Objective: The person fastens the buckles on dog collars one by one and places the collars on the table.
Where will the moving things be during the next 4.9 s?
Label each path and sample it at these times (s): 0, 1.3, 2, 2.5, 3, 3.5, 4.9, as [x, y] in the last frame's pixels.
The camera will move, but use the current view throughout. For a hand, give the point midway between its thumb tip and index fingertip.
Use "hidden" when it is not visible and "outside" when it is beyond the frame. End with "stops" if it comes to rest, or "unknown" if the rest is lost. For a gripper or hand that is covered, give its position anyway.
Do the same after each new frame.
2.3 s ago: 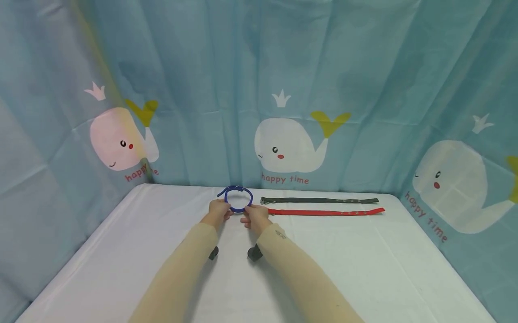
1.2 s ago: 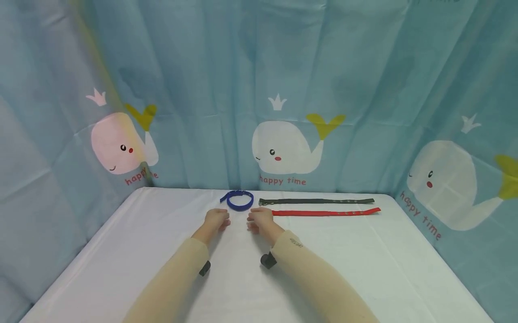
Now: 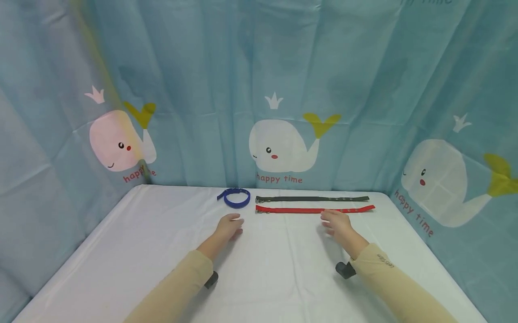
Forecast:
red dog collar: [315, 211] [315, 211] [316, 211] [318, 213] [316, 217] [313, 217] [292, 240]
left hand: [235, 219] [250, 211] [253, 211] [254, 214] [255, 214] [252, 205] [233, 207]
right hand: [320, 214] [372, 213] [366, 207] [361, 204] [361, 203] [359, 203] [334, 208]

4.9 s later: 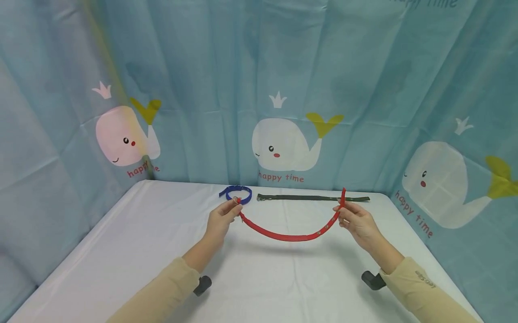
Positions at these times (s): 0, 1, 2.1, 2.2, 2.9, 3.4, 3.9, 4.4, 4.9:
red dog collar: [293, 237] [281, 248] [278, 255] [278, 254] [276, 257] [276, 261] [273, 260] [273, 254] [270, 260]
left hand: [236, 203] [235, 209] [244, 213] [244, 213] [253, 217] [259, 221] [261, 223] [264, 229] [263, 222]
right hand: [335, 206] [317, 211] [296, 218] [295, 219] [285, 223] [278, 226] [276, 230] stops

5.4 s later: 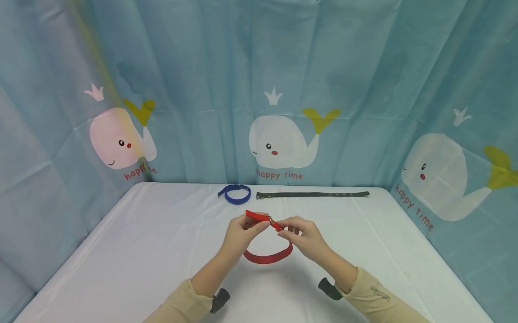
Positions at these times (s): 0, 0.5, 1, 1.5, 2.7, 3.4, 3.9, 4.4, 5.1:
red dog collar: [268, 258] [266, 258] [263, 260] [268, 264] [265, 261] [260, 251] [262, 231] stops
left hand: [263, 221] [262, 220] [264, 223] [275, 232] [274, 239] [263, 233] [261, 231] stops
right hand: [271, 231] [272, 234] [276, 224] [264, 222] [268, 217] [277, 221] [274, 237] [274, 242] [269, 230]

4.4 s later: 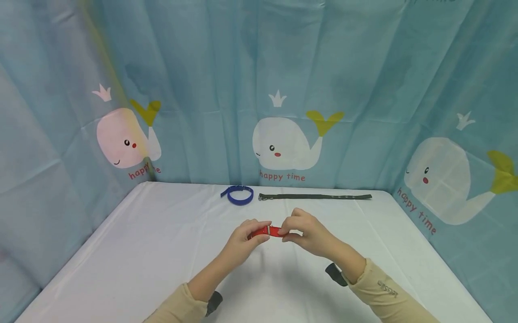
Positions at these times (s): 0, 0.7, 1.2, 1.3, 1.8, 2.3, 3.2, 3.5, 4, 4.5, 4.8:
red dog collar: [267, 232] [264, 233] [264, 232] [264, 232] [260, 238] [259, 247] [258, 256] [258, 261] [256, 267] [252, 260] [252, 260]
right hand: [276, 241] [272, 230] [268, 232] [269, 231] [270, 229] [265, 233] [255, 226] [255, 230] [262, 218] [267, 226] [264, 231]

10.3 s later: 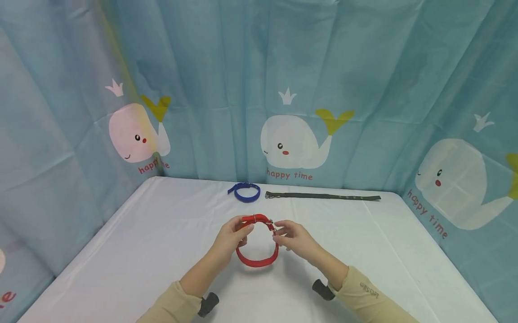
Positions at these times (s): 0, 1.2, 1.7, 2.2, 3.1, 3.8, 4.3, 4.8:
red dog collar: [257, 258] [249, 235] [247, 228] [245, 223] [242, 218] stops
left hand: [248, 224] [228, 219] [225, 217] [224, 214] [221, 214] [220, 215] [214, 215] [232, 206]
right hand: [267, 234] [260, 236] [258, 232] [256, 226] [255, 219] [255, 220] [259, 220] [310, 218]

